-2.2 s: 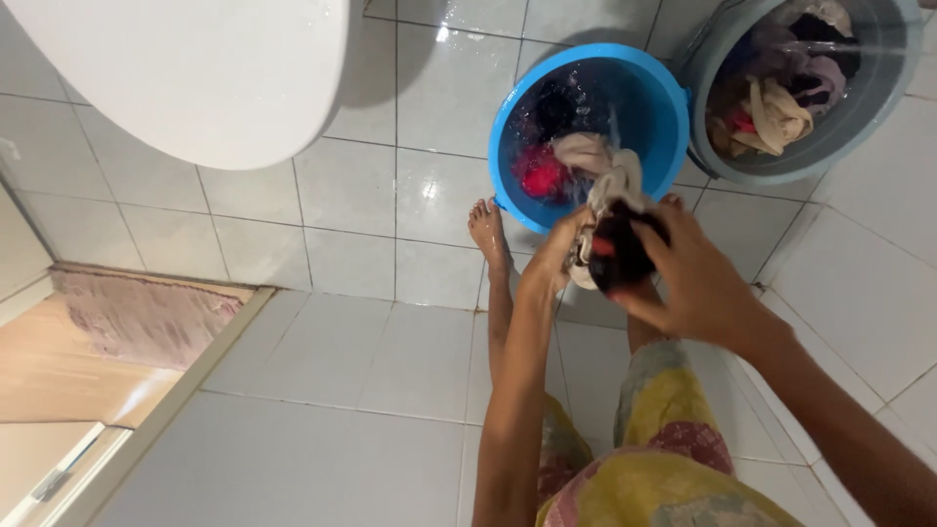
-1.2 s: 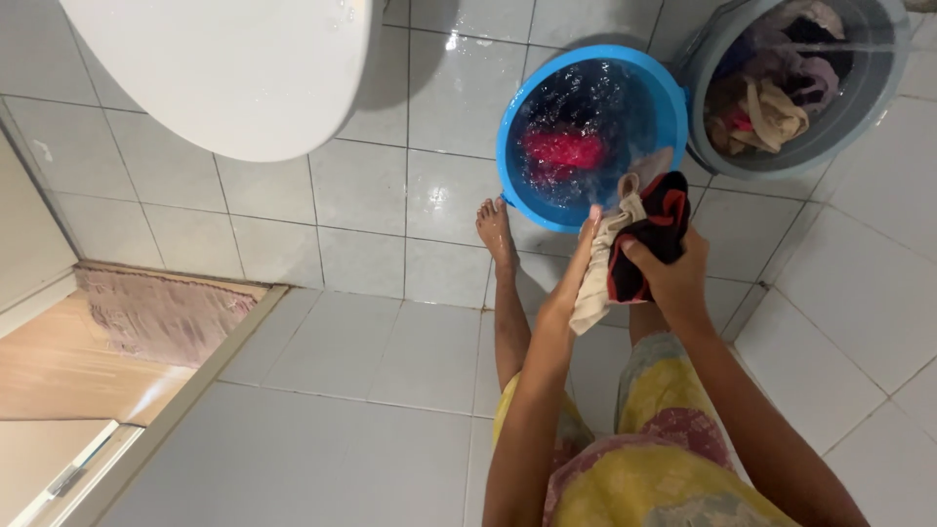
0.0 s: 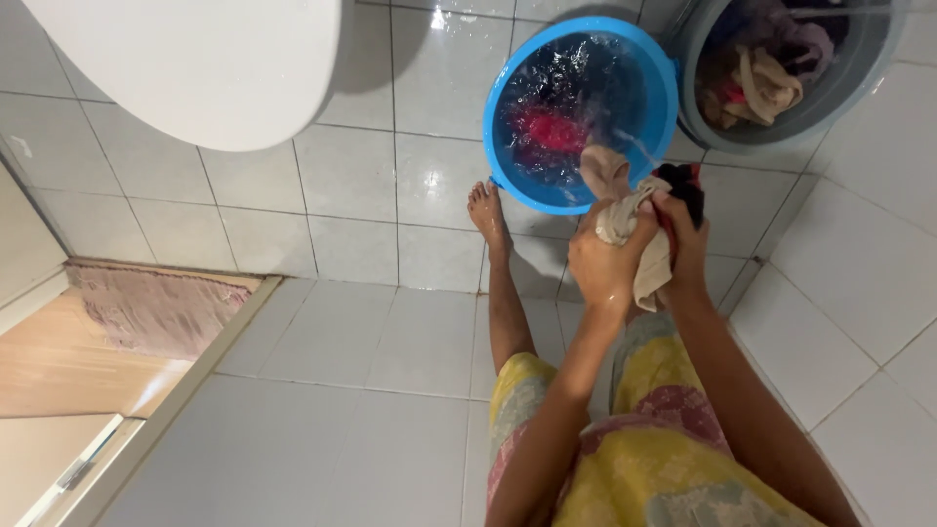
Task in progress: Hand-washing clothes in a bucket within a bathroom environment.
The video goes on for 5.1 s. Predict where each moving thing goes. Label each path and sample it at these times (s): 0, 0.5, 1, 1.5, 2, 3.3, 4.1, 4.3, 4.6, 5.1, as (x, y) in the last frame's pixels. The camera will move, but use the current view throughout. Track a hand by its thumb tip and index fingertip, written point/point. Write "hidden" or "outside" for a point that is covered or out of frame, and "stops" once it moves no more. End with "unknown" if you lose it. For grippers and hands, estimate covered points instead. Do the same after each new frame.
cream and black red-trimmed clothes bundle: (640, 220) (593, 258) (572, 306) (564, 257) (605, 247) (782, 108) stops
bright red and black clothes bundle: (552, 120) (552, 120) (552, 120) (552, 120) (552, 120) (552, 120) (547, 169) (577, 201) (578, 253) (569, 190)
left hand: (652, 209)/(622, 199) (583, 253)/(587, 241) (534, 279)/(548, 254) (569, 249)/(551, 232) (620, 227)/(587, 214) (522, 251)/(526, 243) (506, 194)/(497, 177) (535, 171)/(523, 163) (561, 164)/(599, 168) (546, 212)/(574, 209)
right hand: (667, 195)/(658, 198) (635, 249)/(622, 219) (598, 166)/(541, 169) (569, 230)/(568, 197) (602, 216)/(606, 221) (556, 170)/(578, 102) (555, 233)/(579, 200) (574, 266)/(587, 245) (585, 344)/(593, 317) (591, 202)/(625, 129)

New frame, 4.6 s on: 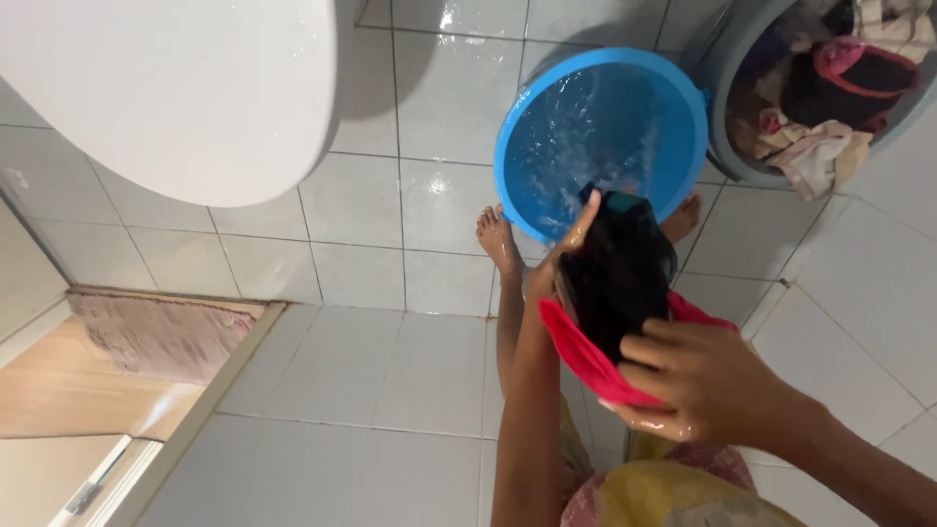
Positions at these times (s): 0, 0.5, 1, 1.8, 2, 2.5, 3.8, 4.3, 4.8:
bright red and black clothes bundle: (615, 300) (600, 229) (637, 250) (625, 223) (640, 227) (676, 261) (775, 127) stops
left hand: (586, 186)/(628, 187) (572, 243)/(603, 238) (662, 263)/(648, 256) (655, 233)/(630, 209) (676, 251)/(642, 218) (730, 304)/(701, 250) (519, 231)/(525, 221) (509, 210)/(512, 200) (508, 201)/(515, 188)
right hand: (624, 401)/(632, 370) (630, 241)/(667, 154) (684, 231)/(663, 237) (662, 209)/(644, 216) (688, 217)/(651, 211) (755, 220)/(702, 192) (576, 173)/(593, 134) (561, 188)/(568, 173) (545, 186)/(546, 181)

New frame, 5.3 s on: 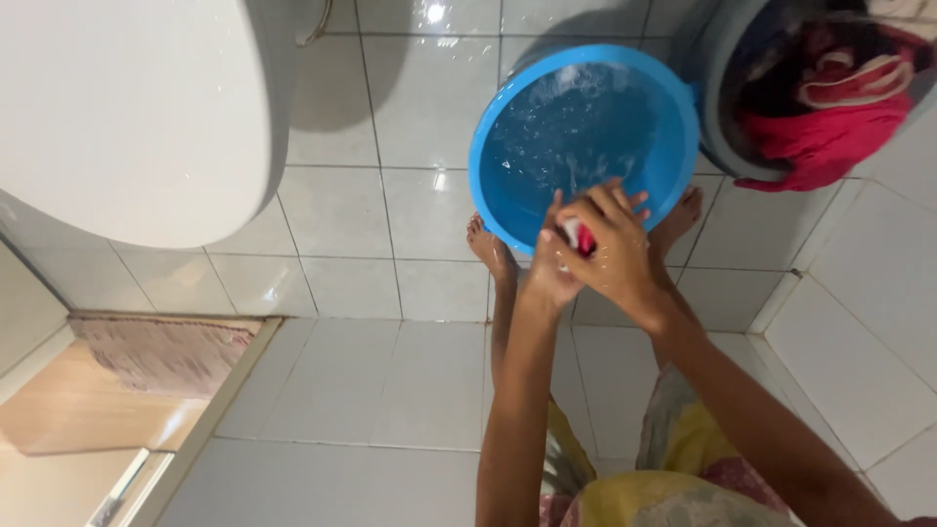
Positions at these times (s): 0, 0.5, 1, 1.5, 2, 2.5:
small red and white patterned cloth: (580, 236) (638, 197) (782, 83) (758, 47) stops
blue plastic bucket: (584, 154) (584, 154) (584, 154) (584, 154) (584, 154) (590, 115)
left hand: (546, 198)/(597, 193) (553, 250)/(594, 249) (497, 247)/(514, 240) (498, 240)/(507, 244) (501, 229)/(484, 232) (496, 210)/(501, 218)
right hand: (544, 244)/(561, 228) (613, 181)/(621, 204) (774, 98)/(840, 78) (648, 239)/(658, 222) (604, 239)/(608, 217) (578, 243)/(578, 235)

